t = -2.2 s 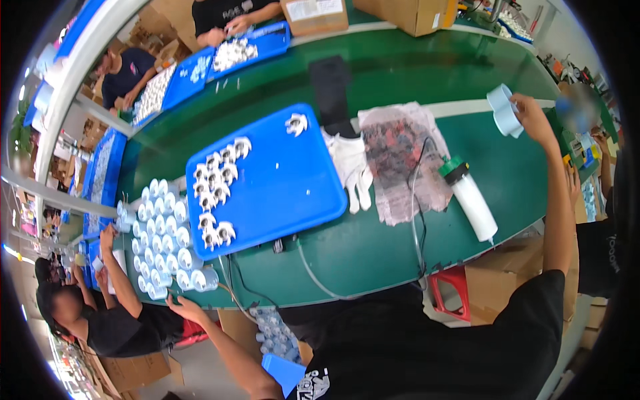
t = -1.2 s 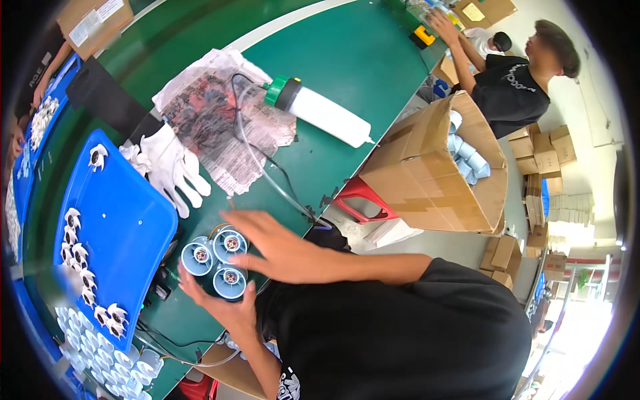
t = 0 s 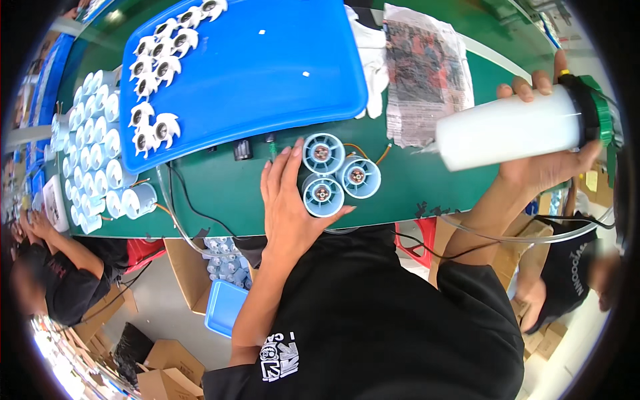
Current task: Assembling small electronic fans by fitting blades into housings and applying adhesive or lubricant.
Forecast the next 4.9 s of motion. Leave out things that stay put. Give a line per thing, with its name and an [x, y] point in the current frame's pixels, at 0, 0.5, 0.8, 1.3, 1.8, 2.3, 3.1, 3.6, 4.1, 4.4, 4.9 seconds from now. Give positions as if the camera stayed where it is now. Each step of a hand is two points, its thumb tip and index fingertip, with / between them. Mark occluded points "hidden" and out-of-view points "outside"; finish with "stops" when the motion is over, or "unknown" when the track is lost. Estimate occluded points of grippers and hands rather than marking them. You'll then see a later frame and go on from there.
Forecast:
white glue dispenser with green cap: [525, 125] [449, 123] [445, 113] [443, 119] [434, 121] [430, 124] [427, 121] [428, 120] [440, 123] [441, 123] [451, 124]
left hand: [346, 207]/[297, 148] [349, 209]/[305, 154] [354, 203]/[312, 147] [352, 205]/[310, 148] unknown
right hand: [597, 168]/[549, 55] [534, 131]/[475, 40] [527, 115]/[471, 42] [524, 115]/[470, 51] [519, 119]/[468, 49] [522, 127]/[470, 50] [517, 115]/[457, 43] [518, 122]/[461, 46] [531, 135]/[481, 50] [531, 140]/[486, 54] [549, 162]/[494, 48]

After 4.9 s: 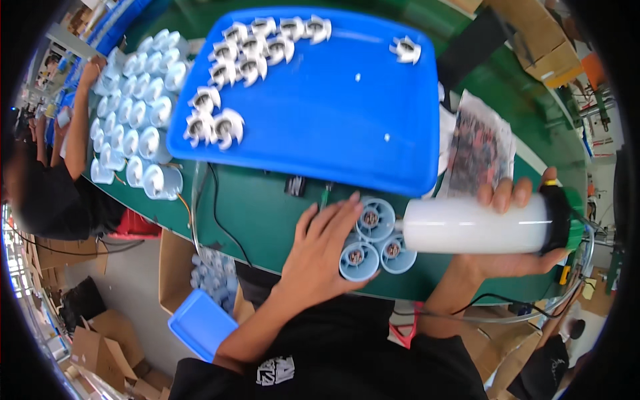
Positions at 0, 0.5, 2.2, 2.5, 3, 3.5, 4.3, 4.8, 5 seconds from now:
white glue dispenser with green cap: [490, 224] [469, 230] [457, 239] [467, 241] [420, 253] [415, 255] [487, 247] [471, 242] [470, 241]
right hand: [563, 268]/[545, 164] [554, 283]/[537, 162] [537, 322]/[534, 181] [558, 289]/[545, 177] [546, 299]/[505, 169] [542, 308]/[498, 174] [575, 279]/[557, 171] [569, 273]/[533, 175] [570, 270]/[531, 172]

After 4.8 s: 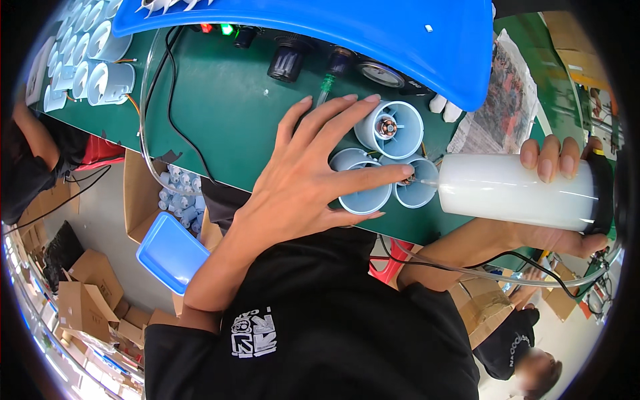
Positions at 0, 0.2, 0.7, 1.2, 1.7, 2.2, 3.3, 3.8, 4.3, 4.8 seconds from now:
light blue fan housing: [360, 185] [359, 185] [359, 186] [358, 182] [362, 182] [363, 178] [355, 173] [343, 174] [302, 141] [301, 166]
white glue dispenser with green cap: [522, 191] [521, 189] [519, 190] [524, 190] [554, 230] [500, 215] [521, 251] stops
white fan blade: hidden hidden hidden hidden outside outside outside outside [371, 85] [293, 192]
left hand: [362, 208]/[403, 172] [361, 207]/[402, 172] [361, 207]/[402, 174] [361, 204]/[401, 171] [370, 200]/[371, 108] [373, 198]/[370, 107] [364, 190]/[351, 137] [359, 201]/[360, 148] [334, 158]/[302, 97] [315, 178]/[300, 119]
right hand: [589, 269]/[586, 146] [590, 266]/[583, 142] [589, 270]/[582, 142] [590, 271]/[589, 141] [553, 201]/[563, 192] [475, 197]/[514, 186] outside outside [428, 91]/[431, 78] [343, 167]/[355, 165]

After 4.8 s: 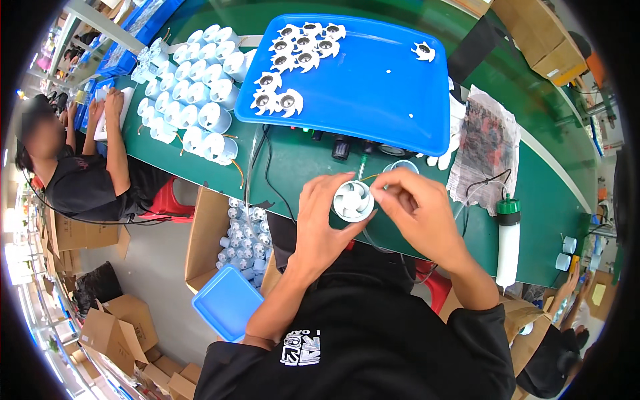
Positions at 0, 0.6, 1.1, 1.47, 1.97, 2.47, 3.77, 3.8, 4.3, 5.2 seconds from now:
light blue fan housing: [353, 202] [308, 174] [301, 170] stops
light blue fan housing: [402, 168] [402, 168] [402, 168] [393, 183] [376, 189] [377, 192] [382, 184] stops
white fan blade: [352, 201] [306, 174] [298, 170] stops
white fan blade: [423, 51] [423, 51] [421, 45] [400, 73] [388, 148] [377, 192] [380, 184] stops
white fan blade: [289, 102] [289, 102] [289, 102] [289, 102] [289, 102] [289, 102] [289, 102] [289, 102] [287, 97] [428, 207]
left hand: [361, 215]/[351, 177] [324, 186]/[298, 154] [359, 202]/[349, 172] [391, 201]/[380, 170] [380, 207]/[369, 170] [380, 211]/[372, 174] [387, 204]/[380, 171] [386, 203]/[380, 170] [387, 202]/[380, 170] [408, 227]/[409, 193]
right hand: [374, 194]/[380, 193] [424, 85]/[429, 91] [417, 57]/[417, 57] [416, 107]/[420, 105] [409, 167]/[413, 165] [389, 195]/[393, 195] [348, 128]/[352, 122] [340, 120]/[340, 114] [321, 102]/[307, 100] [440, 210]/[438, 211]

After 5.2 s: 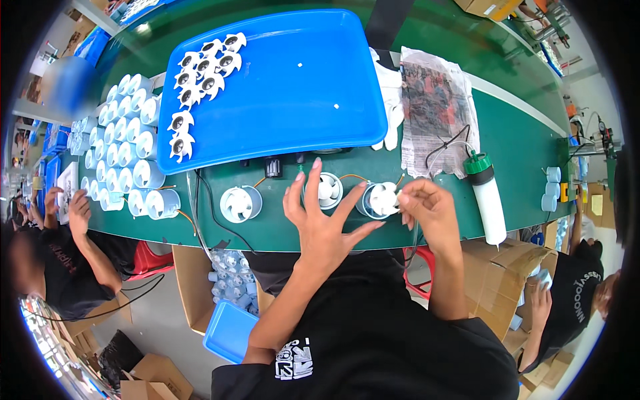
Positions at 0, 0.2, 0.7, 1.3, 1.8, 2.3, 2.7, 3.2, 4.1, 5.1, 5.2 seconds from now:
light blue fan housing: [241, 204] [241, 204] [241, 204] [241, 204] [241, 204] [208, 213] [116, 237] [112, 193] [101, 199] [101, 199] hidden
light blue fan housing: [326, 190] [326, 190] [326, 190] [326, 190] [326, 190] [326, 190] [326, 190] [326, 190] [334, 185] [125, 222] [125, 223]
light blue fan housing: [379, 201] [371, 202] [374, 201] [375, 199] [277, 217] [241, 236] [138, 250] [127, 205] [112, 213] stops
white fan blade: [236, 205] [236, 205] [236, 205] [236, 205] [236, 205] [205, 212] [112, 240] [107, 194] [98, 198] [98, 198] hidden
white fan blade: [325, 189] [325, 189] [325, 189] [325, 189] [325, 189] [325, 189] [325, 189] [325, 189] [332, 186] [120, 224] [120, 224]
white fan blade: [383, 198] [373, 202] [374, 201] [377, 200] [277, 217] [235, 237] [132, 251] [122, 205] [107, 214] stops
left hand: [371, 221]/[359, 188] [370, 221]/[360, 190] [368, 220]/[361, 190] [268, 236]/[229, 220] [261, 223]/[241, 212] [223, 232]/[214, 222] [126, 248]/[120, 244] [117, 205]/[110, 201] [341, 202]/[319, 156] [147, 211]/[118, 218] [150, 213]/[119, 221]
right hand: [398, 194]/[397, 195] [387, 199]/[391, 197] [389, 193]/[400, 209] [368, 224]/[388, 187] [282, 241]/[282, 204] [298, 238]/[307, 206] [298, 236]/[295, 213] [297, 238]/[286, 229] [298, 248]/[303, 238] [289, 243]/[279, 241] [287, 246]/[278, 243]

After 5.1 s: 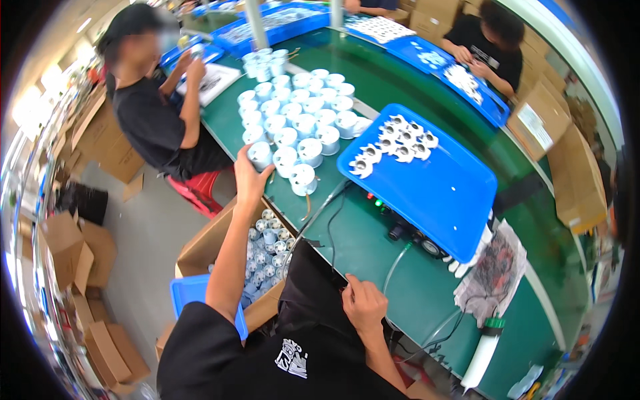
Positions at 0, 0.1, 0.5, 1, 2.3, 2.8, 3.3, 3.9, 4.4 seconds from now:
white glue dispenser with green cap: [482, 354] [482, 354] [482, 354] [482, 354] [482, 354] [482, 354] [482, 354] [488, 337] [520, 354]
light blue fan housing: hidden hidden hidden hidden hidden [557, 310] [430, 275] stops
light blue fan housing: hidden hidden hidden hidden hidden [548, 336] [408, 300] [397, 296] [405, 296]
left hand: [269, 166]/[246, 145] [269, 170]/[244, 147] [322, 224]/[320, 222] [354, 240]/[349, 248] [377, 256]/[372, 259] [377, 260]/[374, 261] [400, 318]/[415, 266] [394, 311]/[410, 264] [397, 308]/[411, 279]
right hand: [351, 283]/[349, 276] [349, 283]/[347, 276] [336, 286]/[339, 274] [547, 360]/[549, 367] [548, 341]/[552, 330] [554, 342]/[560, 329] [432, 299]/[438, 285] [487, 329]/[506, 327] [517, 350]/[537, 331]

